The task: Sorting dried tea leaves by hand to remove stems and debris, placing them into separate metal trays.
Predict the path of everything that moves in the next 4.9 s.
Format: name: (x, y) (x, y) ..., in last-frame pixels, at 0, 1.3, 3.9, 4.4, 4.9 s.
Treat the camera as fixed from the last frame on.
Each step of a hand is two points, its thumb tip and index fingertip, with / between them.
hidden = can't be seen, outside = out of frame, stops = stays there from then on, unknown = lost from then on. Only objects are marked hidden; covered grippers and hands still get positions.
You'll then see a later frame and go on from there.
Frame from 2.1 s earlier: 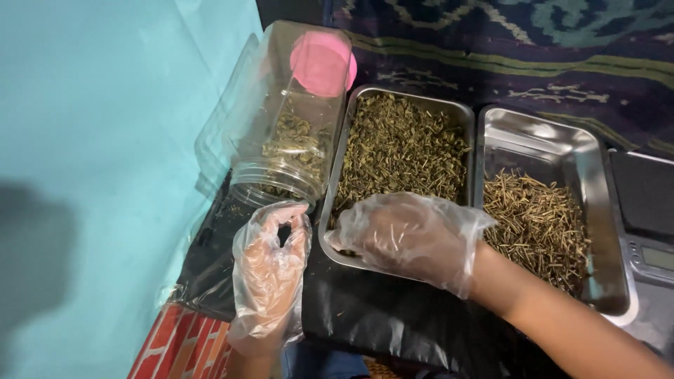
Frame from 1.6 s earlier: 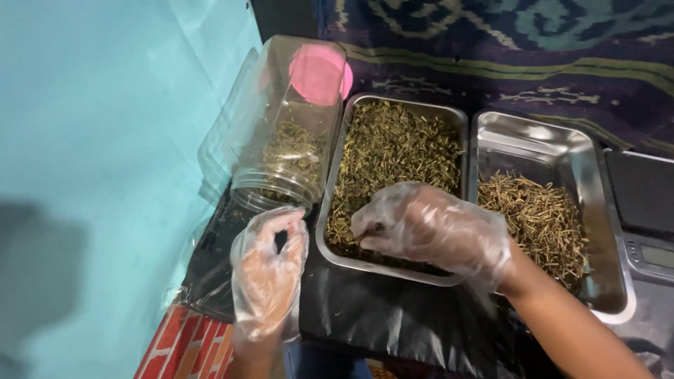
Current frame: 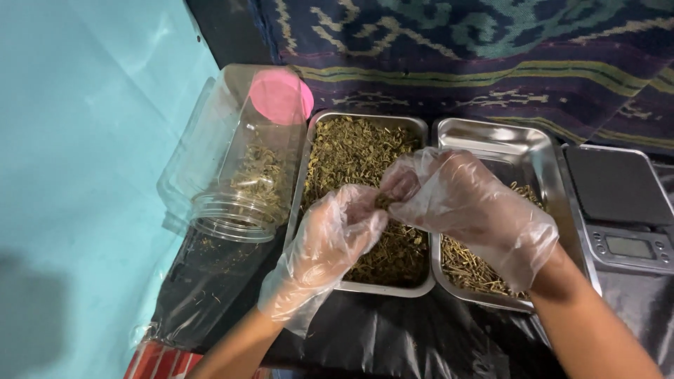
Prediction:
small pinch of dried tea leaves and stems: (382, 200) (394, 200) (397, 194) hidden hidden
left hand: (382, 224)/(380, 204) (246, 258)/(259, 246) (239, 270)/(244, 261) (255, 239)/(254, 251) (339, 193)/(365, 176)
right hand: (384, 216)/(374, 211) (401, 207)/(388, 196) (421, 175)/(401, 199) (408, 209)/(363, 216) (395, 221)/(365, 213)

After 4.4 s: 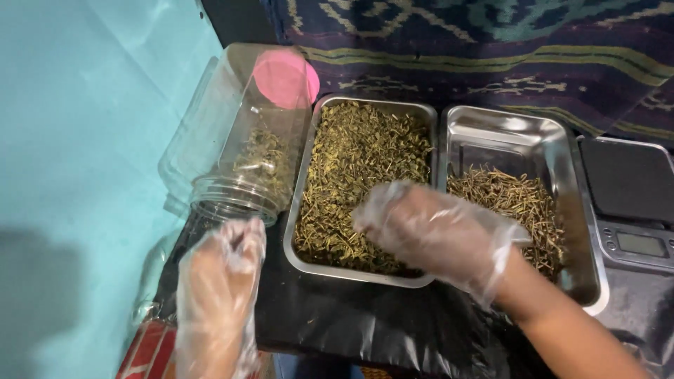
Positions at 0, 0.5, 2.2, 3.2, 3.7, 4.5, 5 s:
dried tea sprig: hidden hidden (402, 178) (407, 171) (395, 201) (392, 189) (387, 196)
left hand: (253, 227)/(252, 239) (337, 184)/(363, 167) (390, 183)/(393, 174) (219, 233)/(237, 202) (219, 231)/(239, 215) (381, 191)/(388, 183) (376, 197)/(379, 189)
right hand: (410, 201)/(363, 207) (397, 213)/(366, 203) (457, 191)/(435, 180) (423, 174)/(418, 173) (406, 212)/(387, 201) (454, 170)/(407, 177) (496, 152)/(398, 188)

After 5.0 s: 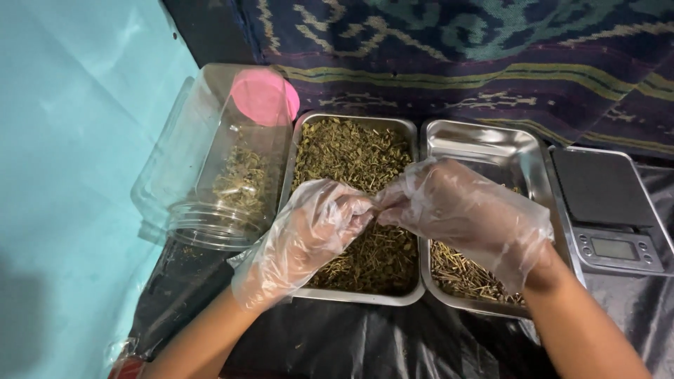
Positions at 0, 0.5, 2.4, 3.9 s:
dried tea sprig: (375, 210) (390, 204) (410, 203) (385, 196)
left hand: (364, 211)/(366, 203) (220, 251)/(219, 253) (373, 220)/(396, 191) (358, 162)/(370, 160)
right hand: (480, 163)/(385, 200) (447, 154)/(409, 175) (409, 219)/(407, 213) (457, 201)/(408, 187)

